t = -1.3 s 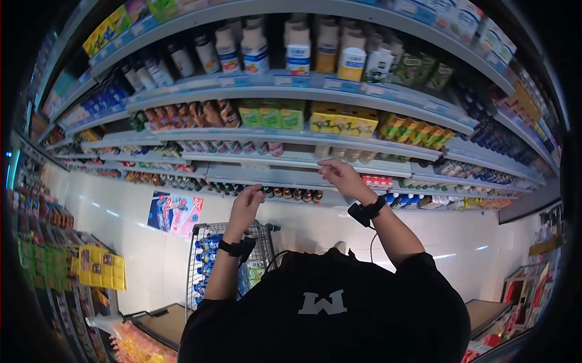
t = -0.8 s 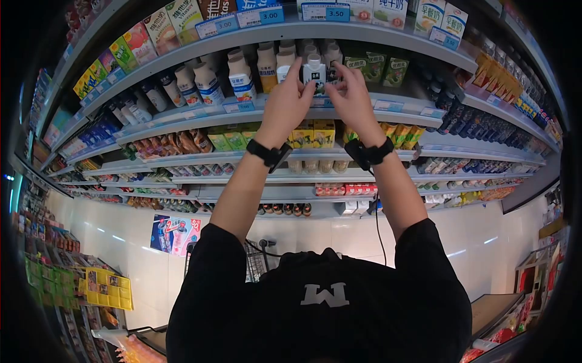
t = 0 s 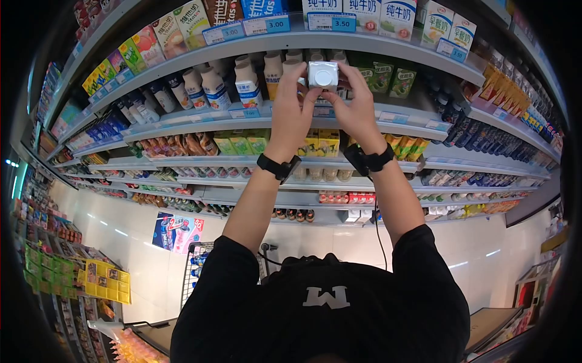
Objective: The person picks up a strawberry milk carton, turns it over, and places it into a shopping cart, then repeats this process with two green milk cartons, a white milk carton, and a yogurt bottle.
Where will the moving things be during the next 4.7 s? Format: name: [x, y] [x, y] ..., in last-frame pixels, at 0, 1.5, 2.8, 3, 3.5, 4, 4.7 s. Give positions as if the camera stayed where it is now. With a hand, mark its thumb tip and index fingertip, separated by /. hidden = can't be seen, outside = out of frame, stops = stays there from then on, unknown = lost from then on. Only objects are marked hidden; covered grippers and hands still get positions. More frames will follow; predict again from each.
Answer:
white and green milk carton: [323, 76] [298, 167] [302, 158] [301, 159] [298, 159] [298, 157] [292, 156]
left hand: [319, 90]/[307, 67] [287, 169]/[287, 160] [284, 161]/[285, 150] [290, 164]/[287, 150] [283, 167]/[290, 154] [282, 165]/[285, 149] [279, 165]/[281, 152]
right hand: [327, 94]/[336, 65] [303, 170]/[311, 152] [310, 159]/[306, 150] [309, 160]/[305, 150] [303, 163]/[304, 150] stops

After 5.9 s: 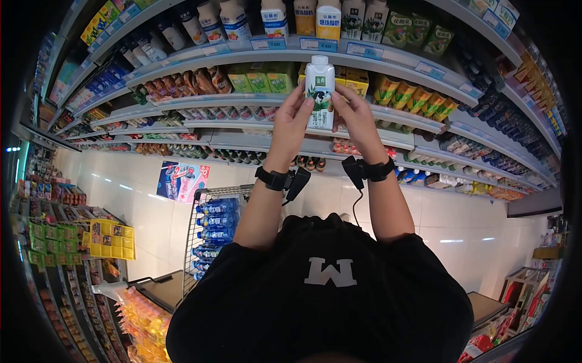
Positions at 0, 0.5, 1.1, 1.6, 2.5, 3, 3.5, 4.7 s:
white and green milk carton: [319, 93] [317, 94] [266, 105] [212, 149] [213, 254] [239, 233] [252, 222] [248, 223]
left hand: [313, 101]/[305, 82] [308, 111]/[299, 84] [265, 124]/[250, 95] [201, 138]/[211, 135] [223, 253]/[216, 252] [248, 232]/[247, 232] [259, 221]/[259, 224] [240, 250]/[245, 252]
right hand: [335, 95]/[330, 84] [328, 106]/[326, 85] [276, 122]/[276, 88] [207, 130]/[212, 142] [219, 252]/[216, 250] [236, 235]/[244, 230] [254, 222]/[256, 217] [232, 222]/[236, 224]

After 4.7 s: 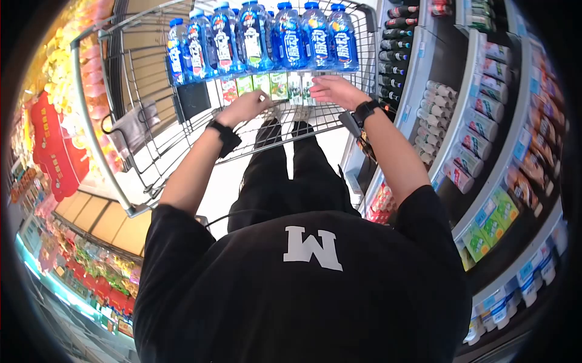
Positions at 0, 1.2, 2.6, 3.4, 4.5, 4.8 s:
yellow and white yogurt bottle: [469, 330] [469, 330] [469, 330] [469, 330] [449, 327] [449, 328]
left hand: [269, 101]/[264, 102] [227, 164]/[231, 152] [307, 66]/[292, 58] [465, 344]/[472, 341] [451, 333]/[462, 327] [448, 336]/[461, 327]
right hand: [318, 80]/[314, 83] [423, 200]/[420, 191] [406, 263]/[407, 257] [454, 346]/[458, 346] [442, 341]/[449, 335] [441, 343]/[448, 335]

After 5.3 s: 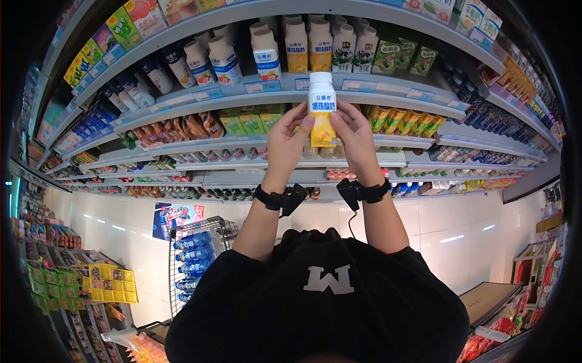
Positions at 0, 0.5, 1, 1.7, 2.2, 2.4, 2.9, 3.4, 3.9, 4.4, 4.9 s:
yellow and white yogurt bottle: [322, 111] [321, 107] [322, 112] [317, 117] [320, 111] [314, 115] [324, 114] [315, 119] [222, 194] [190, 251] [222, 248]
left hand: [313, 118]/[307, 103] [320, 123]/[311, 105] [310, 123]/[309, 108] [313, 122]/[317, 119] [319, 119]/[311, 103] [304, 115]/[314, 110] [316, 115]/[311, 105] [309, 122]/[304, 105] [214, 201]/[210, 195] [183, 255]/[186, 253] [216, 248]/[220, 250]
right hand: [332, 114]/[332, 100] [328, 118]/[336, 97] [331, 118]/[327, 109] [329, 121]/[324, 113] [329, 119]/[333, 104] [332, 122]/[326, 112] [335, 124]/[334, 113] [329, 127]/[329, 111] [220, 199]/[218, 192] [184, 253]/[181, 249] [217, 249]/[216, 247]

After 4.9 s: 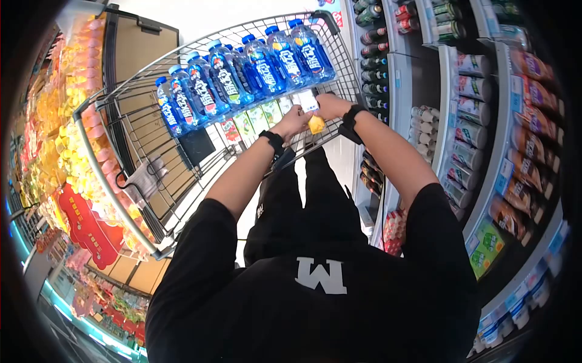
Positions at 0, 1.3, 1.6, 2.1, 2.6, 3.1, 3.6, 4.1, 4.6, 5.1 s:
yellow and white yogurt bottle: [311, 111] [314, 105] [317, 106] [316, 106] [316, 107] [316, 106] [316, 107] [309, 108] [274, 122] [230, 136]
left hand: [313, 112]/[308, 111] [313, 106]/[308, 112] [314, 103]/[308, 110] [313, 101]/[306, 104] [308, 102]/[305, 102] [312, 107]/[306, 108] [304, 109]/[303, 107] [301, 113]/[298, 108] [275, 122]/[271, 121] [232, 136]/[228, 136]
right hand: [312, 115]/[313, 108] [315, 106]/[319, 102] [315, 104]/[317, 96] [313, 105]/[317, 95] [307, 98]/[315, 100] [310, 101]/[316, 96] [314, 103]/[316, 100] [306, 104]/[310, 101] [272, 115]/[275, 112] [230, 136]/[238, 131]

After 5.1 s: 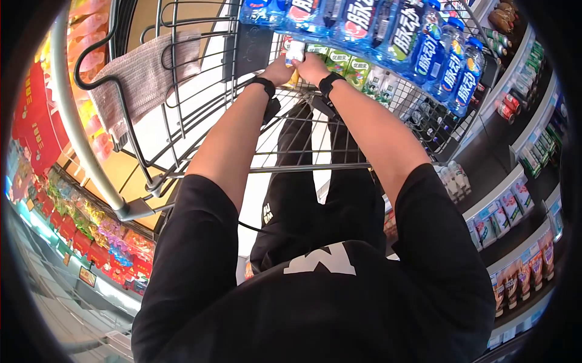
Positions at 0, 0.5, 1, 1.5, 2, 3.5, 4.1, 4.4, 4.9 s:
yellow and white yogurt bottle: [294, 62] [284, 55] [290, 79] hidden hidden hidden hidden hidden hidden
blue and white strawberry yogurt bottle: hidden hidden hidden outside outside outside [403, 362] stops
left hand: [298, 65]/[288, 60] [291, 81]/[282, 75] [294, 105]/[293, 94] [428, 236]/[428, 216] [430, 334]/[435, 326] outside outside outside outside
right hand: [291, 62]/[300, 61] [285, 56]/[296, 47] [388, 124]/[380, 119] [421, 265]/[423, 256] [393, 335]/[398, 332] outside outside stops

